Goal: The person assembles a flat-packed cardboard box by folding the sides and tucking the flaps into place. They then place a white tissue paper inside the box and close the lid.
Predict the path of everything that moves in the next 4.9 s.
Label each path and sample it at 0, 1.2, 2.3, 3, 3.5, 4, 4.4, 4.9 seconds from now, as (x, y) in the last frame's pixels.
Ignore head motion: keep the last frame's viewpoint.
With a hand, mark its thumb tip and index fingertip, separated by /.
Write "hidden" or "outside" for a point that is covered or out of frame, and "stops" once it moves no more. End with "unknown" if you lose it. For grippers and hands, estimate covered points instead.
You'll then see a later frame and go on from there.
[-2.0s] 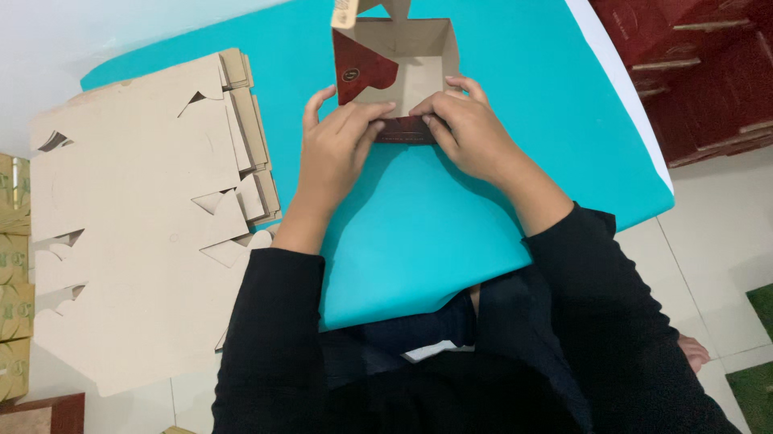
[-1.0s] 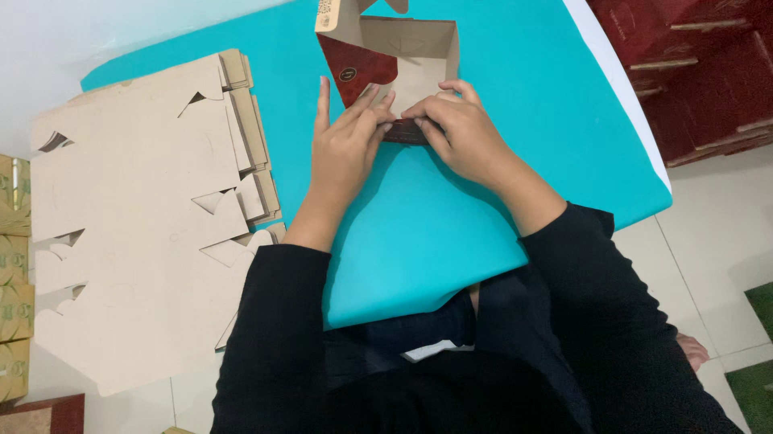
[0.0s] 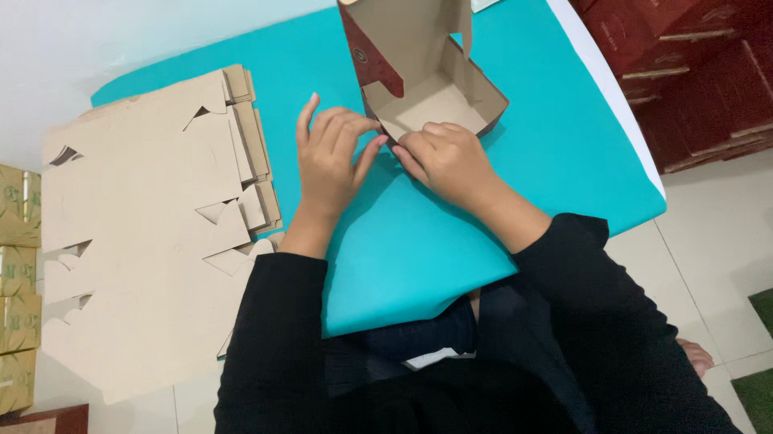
red and tan cardboard box: (425, 78) (399, 101) (400, 104) (399, 105) (400, 103) (407, 111) (407, 113) (413, 115)
white tissue paper: hidden hidden outside outside outside (399, 125) (382, 138) (413, 143)
left hand: (388, 134)/(378, 124) (352, 122)/(332, 109) (355, 127)/(336, 106) (356, 127)/(333, 102) (356, 125)/(333, 95) (357, 128)/(330, 95) (359, 125)/(333, 93) (356, 120)/(334, 92)
right hand: (397, 148)/(405, 144) (458, 78)/(450, 82) outside outside outside (407, 123)/(405, 127) (379, 155)/(394, 146) (505, 78)/(516, 101)

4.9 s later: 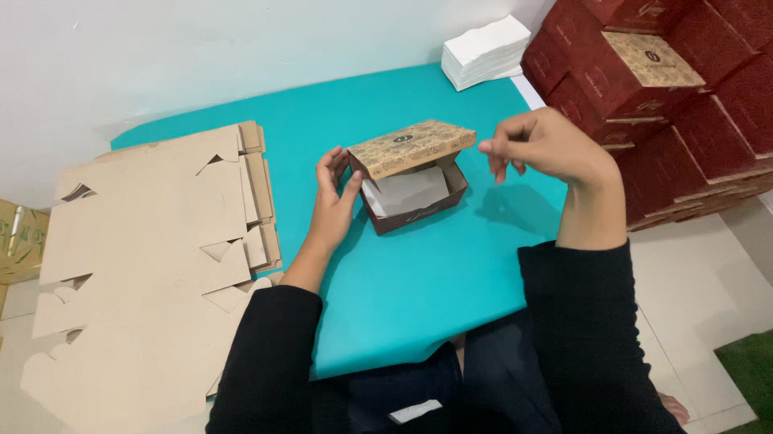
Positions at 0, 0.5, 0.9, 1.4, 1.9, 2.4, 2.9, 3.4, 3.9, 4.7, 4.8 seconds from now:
left hand: (359, 175)/(340, 150) (376, 182)/(346, 147) (368, 179)/(337, 138) (367, 181)/(341, 136) (365, 186)/(344, 142) (369, 186)/(345, 141) stops
right hand: (486, 148)/(495, 166) (454, 143)/(447, 135) (453, 131)/(447, 132) (456, 138)/(456, 139) (453, 150)/(464, 152) (449, 153)/(460, 155) stops

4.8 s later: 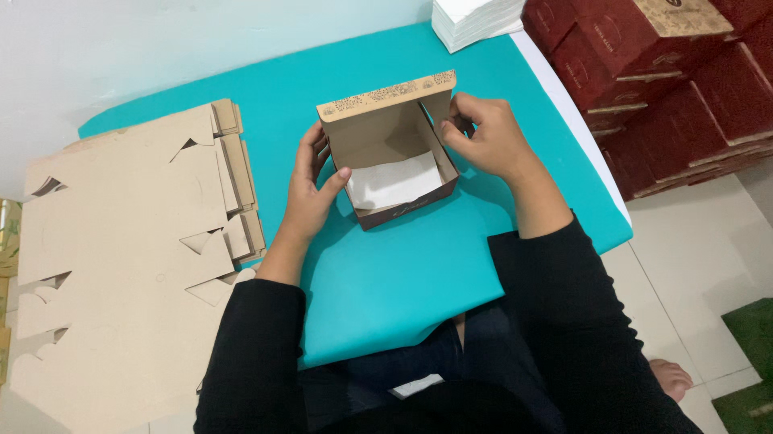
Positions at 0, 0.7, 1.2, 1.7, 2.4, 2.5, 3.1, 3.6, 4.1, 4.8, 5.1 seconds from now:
left hand: (353, 169)/(325, 119) (348, 169)/(324, 120) (349, 172)/(325, 123) (354, 171)/(326, 123) (353, 173)/(326, 123) (352, 172)/(325, 124) (354, 172)/(326, 126) (361, 175)/(328, 128) (359, 175)/(336, 117) (363, 185)/(348, 121) (365, 191)/(363, 145)
right hand: (441, 126)/(453, 131) (439, 125)/(453, 130) (440, 125)/(453, 130) (439, 125)/(452, 129) (440, 126)/(451, 130) (441, 126)/(453, 130) (441, 125)/(453, 131) (440, 126)/(453, 130) (446, 144)/(446, 140) (459, 162)/(423, 112) (443, 165)/(425, 128)

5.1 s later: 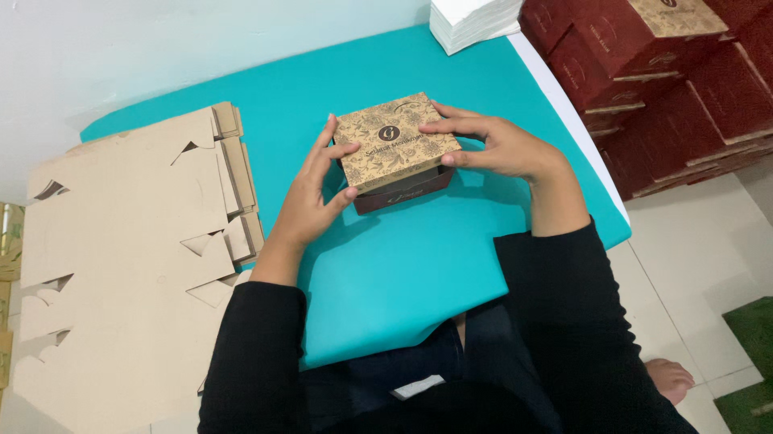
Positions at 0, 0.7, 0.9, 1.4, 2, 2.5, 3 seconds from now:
left hand: (363, 192)/(360, 147) (364, 184)/(373, 155) (363, 188)/(371, 156) (367, 193)/(371, 155) (366, 187)/(370, 152) (367, 183)/(322, 133) (363, 163)/(322, 115)
right hand: (440, 165)/(422, 129) (441, 163)/(425, 139) (440, 168)/(425, 141) (442, 173)/(428, 142) (438, 167)/(425, 148) (436, 171)/(423, 145) (436, 163)/(434, 116)

